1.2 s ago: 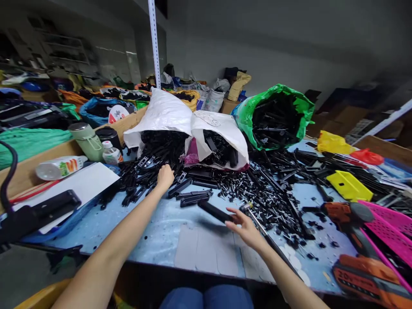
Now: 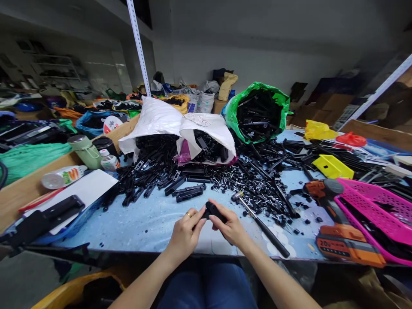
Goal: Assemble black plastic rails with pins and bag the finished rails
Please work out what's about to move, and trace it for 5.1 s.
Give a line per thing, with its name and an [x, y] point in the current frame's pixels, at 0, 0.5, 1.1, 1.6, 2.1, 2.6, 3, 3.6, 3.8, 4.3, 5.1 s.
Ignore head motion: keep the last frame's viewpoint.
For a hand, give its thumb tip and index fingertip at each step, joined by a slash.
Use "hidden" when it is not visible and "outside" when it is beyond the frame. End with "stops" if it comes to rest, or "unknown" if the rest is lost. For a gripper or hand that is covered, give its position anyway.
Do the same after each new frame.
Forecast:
black plastic rail: [216, 214] [212, 212] [210, 207] [204, 225] [195, 226] [195, 227] [194, 228] [192, 230] [192, 229] [192, 230] [196, 223]
long black plastic strut: hidden hidden hidden hidden [234, 223] [228, 220] [220, 246] [216, 236] [217, 235] [216, 235] [224, 216]
left hand: [202, 219]/[208, 206] [203, 217]/[206, 201] [201, 206]/[206, 195] [196, 224]/[204, 211] [198, 229]/[204, 219] [204, 231]/[208, 221] [210, 230]/[212, 222] [212, 244]/[209, 221] [211, 243]/[208, 220] [211, 241]/[208, 219] [189, 225]/[191, 217]
right hand: [210, 217]/[206, 199] [210, 215]/[207, 197] [208, 213]/[210, 193] [245, 191]/[246, 182] [245, 213]/[236, 211] [229, 230]/[232, 226] [222, 247]/[226, 242] [217, 241]/[222, 237] [218, 239]/[222, 234] [217, 239]/[222, 234] [220, 213]/[225, 226]

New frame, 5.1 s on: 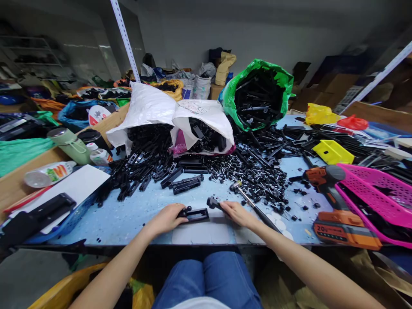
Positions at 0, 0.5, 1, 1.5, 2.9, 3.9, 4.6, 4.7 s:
hammer with black grip: [256, 209] [256, 209] [255, 209] [283, 210] [253, 214] stops
black plastic rail: [194, 215] [194, 215] [194, 217] [194, 216] [188, 221] stops
long black plastic strut: [222, 207] [214, 215] [219, 216] [220, 217] [211, 222] [210, 214] [213, 220] [213, 219]
left hand: [187, 218]/[188, 209] [185, 215]/[188, 201] [247, 256]/[233, 216] [246, 258]/[232, 216] [204, 225]/[201, 212] [204, 219]/[201, 206] [206, 224]/[203, 210] [207, 225]/[203, 212]
right hand: [218, 205]/[223, 217] [210, 212]/[215, 218] [258, 213]/[262, 216] [281, 235]/[264, 243] [212, 224]/[216, 219] [210, 217]/[215, 209] [211, 222]/[217, 215] [212, 223]/[219, 217]

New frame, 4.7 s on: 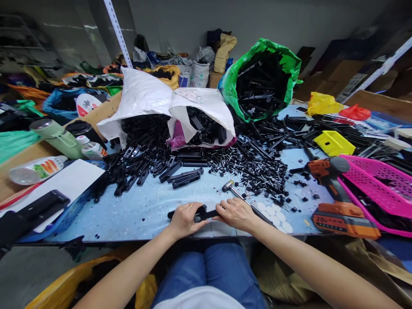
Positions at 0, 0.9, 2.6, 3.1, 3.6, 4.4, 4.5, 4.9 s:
black plastic rail: [189, 215] [202, 211] hidden hidden [208, 220] [208, 214] [211, 218] [211, 217]
long black plastic strut: [214, 213] [233, 216] hidden hidden [224, 220] [230, 215] [234, 219] [233, 218]
left hand: [208, 219]/[204, 206] [204, 181]/[208, 181] unknown
right hand: [213, 217]/[220, 210] [243, 172]/[241, 172] unknown

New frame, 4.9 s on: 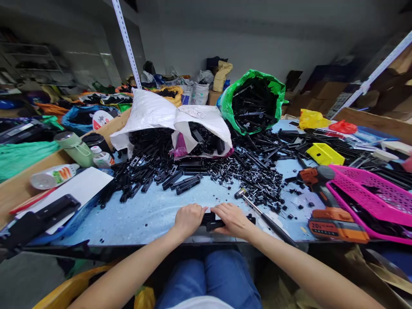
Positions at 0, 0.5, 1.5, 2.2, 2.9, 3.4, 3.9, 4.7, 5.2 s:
black plastic rail: [189, 185] [189, 185] [189, 185] [185, 188] [195, 179] stops
black plastic rail: [211, 221] [217, 281] [199, 288] [199, 218] [194, 189] stops
black plastic rail: hidden hidden hidden hidden [193, 166] [203, 207] [209, 205] [211, 206] [210, 217]
short black plastic link: hidden hidden hidden hidden hidden [187, 202] [197, 207] hidden hidden
left hand: [205, 207]/[199, 211] [199, 269]/[202, 270] [188, 299]/[191, 283] [208, 232]/[206, 210] [175, 168]/[172, 169] [187, 203]/[190, 200] [198, 209]/[201, 199] [202, 205]/[206, 195] [200, 216]/[211, 206]
right hand: [213, 228]/[214, 212] [257, 297]/[251, 278] [247, 306]/[242, 288] [190, 187]/[189, 179] [200, 169]/[201, 173] [203, 219]/[199, 206] [204, 210]/[199, 194] [207, 209]/[204, 192] [233, 163]/[234, 158]

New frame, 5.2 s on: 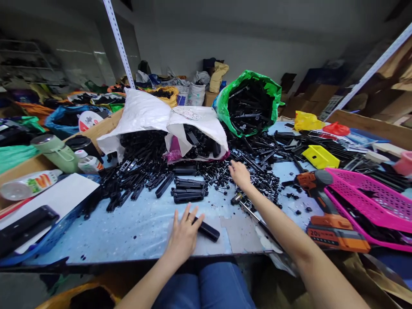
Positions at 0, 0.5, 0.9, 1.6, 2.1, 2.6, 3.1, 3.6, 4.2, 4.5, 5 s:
black plastic rail: [205, 228] [193, 228] [191, 228] [189, 232] [204, 226] [204, 226] [203, 226] [204, 226] [214, 228] [216, 288] [193, 221]
long black plastic strut: hidden [237, 162] [224, 244] [216, 237] [228, 234] [233, 237] [233, 237] [233, 237] [231, 230] hidden hidden
left hand: [194, 227]/[205, 216] [192, 230]/[199, 221] [204, 229]/[209, 223] [209, 244]/[207, 229] [218, 195]/[221, 194] [201, 198]/[196, 206] [187, 214]/[182, 223] [189, 217]/[186, 214] [214, 223]/[205, 221] [198, 276]/[214, 284] [200, 222]/[201, 211]
right hand: [229, 168]/[230, 163] [239, 170]/[241, 166] [224, 251]/[228, 244] [218, 240]/[220, 236] [226, 239]/[230, 234] [237, 181]/[235, 181] [225, 201]/[226, 203] [216, 223]/[217, 227] [226, 236]/[234, 233] [247, 297]/[230, 287] [189, 175]/[188, 172]

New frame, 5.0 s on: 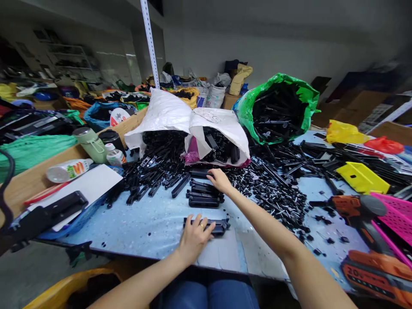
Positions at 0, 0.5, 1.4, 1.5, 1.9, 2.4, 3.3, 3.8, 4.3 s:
black plastic rail: [207, 227] [202, 207] stops
black plastic rail: [200, 173] [205, 181] [228, 236] [227, 237] [230, 229] [222, 237] [210, 234] [209, 236] [207, 238]
left hand: [215, 229]/[216, 218] [173, 181]/[171, 181] [210, 227]/[214, 213] [214, 226]/[218, 213] [218, 228]/[223, 216] [207, 232]/[212, 213] [220, 238]/[226, 231] [230, 259]/[227, 235] [227, 252]/[224, 235]
right hand: [207, 178]/[205, 175] [210, 190]/[210, 183] [226, 216]/[220, 206] [224, 221]/[218, 207] [223, 234]/[219, 212] [244, 189]/[240, 182] [242, 248]/[246, 244] [238, 255]/[242, 251] [238, 248]/[243, 242]

